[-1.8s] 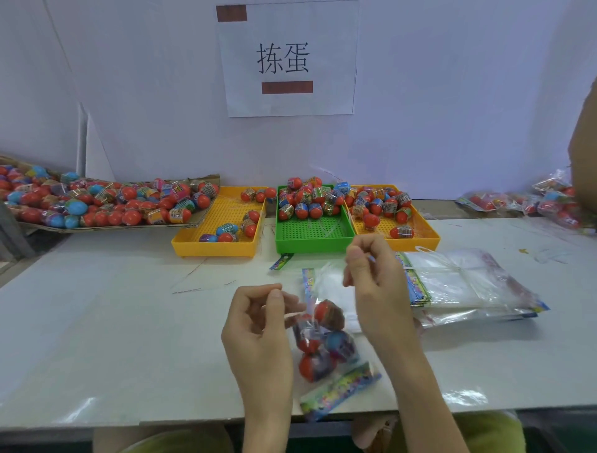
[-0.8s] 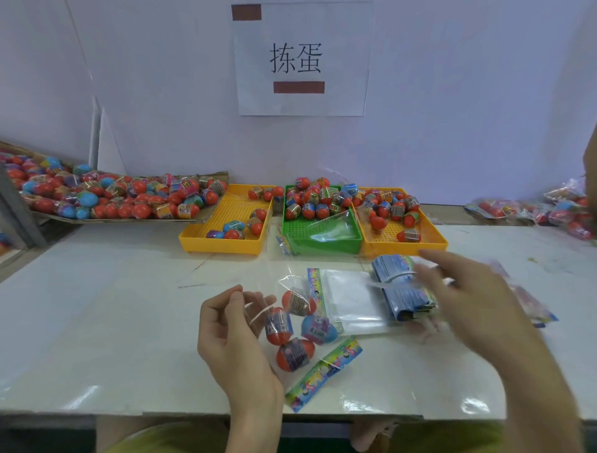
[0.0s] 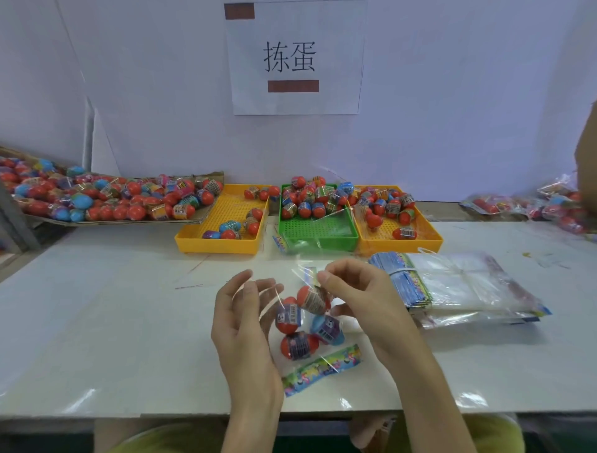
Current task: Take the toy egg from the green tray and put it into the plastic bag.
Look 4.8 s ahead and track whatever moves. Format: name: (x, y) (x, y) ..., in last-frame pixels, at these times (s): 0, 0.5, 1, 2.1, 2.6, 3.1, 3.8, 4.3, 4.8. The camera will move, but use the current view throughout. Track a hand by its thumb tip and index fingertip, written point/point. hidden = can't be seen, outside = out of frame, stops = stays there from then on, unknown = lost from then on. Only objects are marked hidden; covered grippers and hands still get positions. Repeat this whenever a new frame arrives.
clear plastic bag of red and blue toy eggs: (312, 327) (320, 316) (312, 315) (318, 318) (317, 326) (305, 343) (287, 352) (279, 345) (295, 317)
left hand: (244, 283)/(253, 271) (286, 284)/(291, 281) (265, 287)/(272, 289) (270, 289)/(287, 274) (277, 292)/(293, 288) (263, 292)/(266, 311) (242, 299)/(238, 329) (225, 304)/(237, 314) (264, 296)/(265, 268)
right hand: (316, 275)/(320, 284) (330, 264)/(334, 272) (328, 272)/(332, 276) (330, 265)/(316, 264) (329, 267)/(316, 270) (314, 281)/(299, 293) (302, 298)/(307, 312) (272, 307)/(291, 308) (304, 279)/(295, 270)

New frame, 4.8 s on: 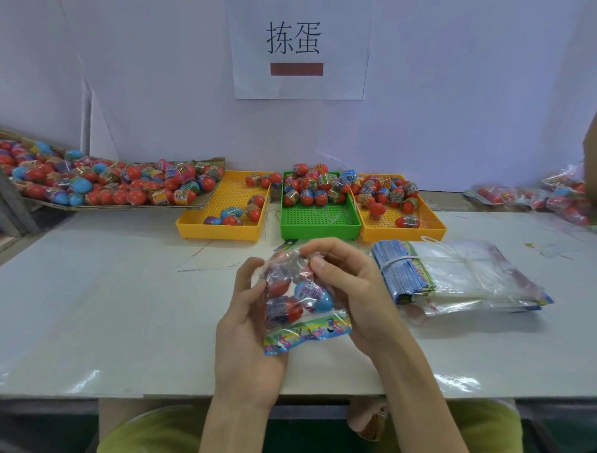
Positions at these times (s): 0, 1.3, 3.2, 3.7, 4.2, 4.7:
clear plastic bag of red and blue toy eggs: (298, 302) (312, 288) (291, 273) (292, 286) (293, 300) (295, 289)
left hand: (267, 280)/(269, 253) (308, 279)/(293, 240) (261, 270)/(283, 252) unknown
right hand: (308, 264)/(299, 255) (296, 256)/(291, 228) (306, 250)/(289, 231) unknown

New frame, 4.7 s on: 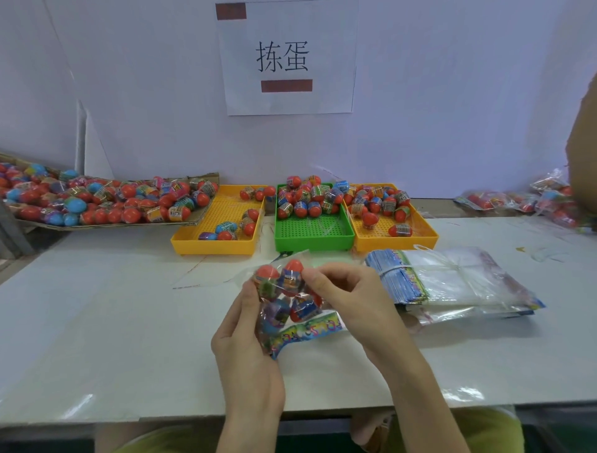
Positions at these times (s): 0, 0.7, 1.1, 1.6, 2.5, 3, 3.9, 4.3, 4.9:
clear plastic bag of red and blue toy eggs: (289, 304) (293, 302) (297, 298) (295, 304) (312, 307) (307, 297) (532, 136) (550, 174) (550, 174)
clear plastic bag with colorful header: (343, 295) (343, 295) (343, 295) (343, 295) (343, 295) (343, 295) (343, 295) (343, 295) (329, 293)
left hand: (254, 284)/(269, 274) (249, 281)/(265, 274) (252, 291)/(262, 285) (248, 292)/(242, 294) (258, 288)/(257, 289) (265, 289)/(254, 297) (249, 298)/(249, 289) (279, 300)/(299, 295) (285, 299)/(295, 285)
right hand: (302, 267)/(297, 282) (315, 258)/(312, 280) (314, 257)/(313, 275) (302, 258)/(304, 279) (340, 240)/(313, 267) (316, 256)/(310, 275) (503, 185)/(503, 186) (404, 244)/(400, 241) (336, 284)/(336, 282)

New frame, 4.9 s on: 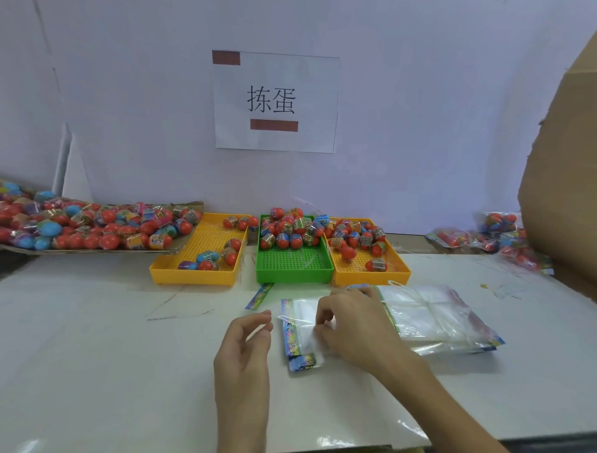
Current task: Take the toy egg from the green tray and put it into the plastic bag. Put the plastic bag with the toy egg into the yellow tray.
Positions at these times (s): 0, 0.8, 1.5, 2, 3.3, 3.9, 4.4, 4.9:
clear plastic bag with colorful header: (308, 327) (233, 336) (232, 342) (231, 337) (233, 336) (225, 332) (228, 333) (240, 325)
red toy egg with green label: (376, 266) (376, 266) (376, 266) (376, 266) (290, 303) (278, 310) (291, 304) (258, 312)
left hand: (263, 333)/(275, 319) (278, 319)/(272, 307) (250, 327)/(251, 314) (243, 320)/(255, 314) (229, 319)/(253, 319) (231, 318)/(250, 316) (231, 319)/(252, 320) (244, 320)/(258, 307)
right hand: (314, 318)/(315, 316) (274, 329)/(261, 323) (289, 275)/(283, 277) (387, 271)/(376, 268) (286, 313)/(290, 287) (279, 318)/(287, 302) (290, 313)/(295, 297) (259, 319)/(271, 308)

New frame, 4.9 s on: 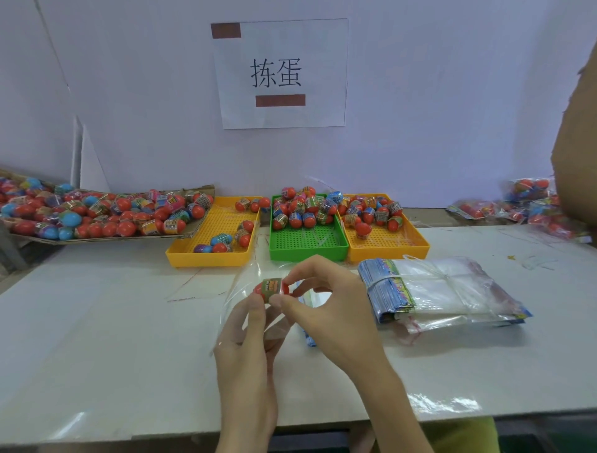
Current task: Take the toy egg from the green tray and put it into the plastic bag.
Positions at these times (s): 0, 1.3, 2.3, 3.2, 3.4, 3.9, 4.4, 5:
clear plastic bag with colorful header: (254, 304) (247, 299) (246, 298) (225, 298) (224, 298) (287, 268) (297, 293) (274, 326)
red toy egg with green label: (271, 290) (246, 281) (251, 279) (200, 294) (197, 291) (290, 290) (317, 314) (295, 322)
red toy egg with pink label: (363, 230) (360, 227) (287, 280) (230, 293) (228, 291) (314, 262) (290, 291) (256, 328)
left hand: (258, 298)/(272, 285) (255, 306)/(258, 285) (260, 302)/(266, 282) (249, 301)/(244, 284) (246, 301)/(244, 279) (267, 305)/(261, 274) (313, 324)/(288, 285) (280, 317)/(271, 303)
right hand: (272, 297)/(285, 286) (361, 238)/(358, 229) (292, 291)/(292, 272) (265, 287)/(289, 259) (248, 310)/(259, 311) (339, 252)/(347, 259) (302, 278)/(304, 269) (286, 330)/(282, 312)

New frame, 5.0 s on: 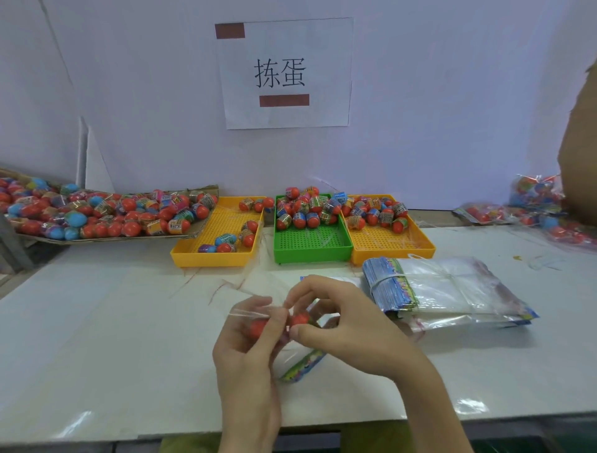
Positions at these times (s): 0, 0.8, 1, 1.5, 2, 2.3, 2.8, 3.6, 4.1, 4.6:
clear plastic bag with colorful header: (280, 327) (304, 314) (308, 317) (301, 310) (289, 308) (293, 307) (286, 308) (290, 305) stops
red toy egg with green label: (300, 322) (320, 338) (326, 338) (320, 328) (306, 317) (311, 319) (303, 316) stops
red toy egg with pink label: (262, 329) (296, 327) (303, 334) (298, 330) (283, 325) (285, 326) (278, 324) stops
red toy egg with blue label: hidden hidden hidden hidden hidden hidden hidden hidden (339, 179) (276, 242)
red toy egg with blue label: hidden hidden hidden hidden hidden hidden hidden hidden (364, 169) (298, 221)
left hand: (286, 317)/(277, 303) (272, 306)/(278, 304) (293, 309)/(293, 293) (298, 316)/(298, 310) (266, 300)/(283, 293) (260, 299)/(278, 283) (249, 301)/(270, 284) (253, 302)/(272, 286) (253, 298)/(275, 285) (255, 299)/(270, 276)
right hand: (291, 330)/(287, 312) (296, 308)/(303, 302) (297, 308)/(304, 301) (300, 298)/(321, 312) (306, 282)/(322, 287) (305, 286)/(314, 291) (362, 240)/(361, 228) (359, 221)/(354, 222) (341, 170)/(337, 165) (269, 241)/(272, 232)

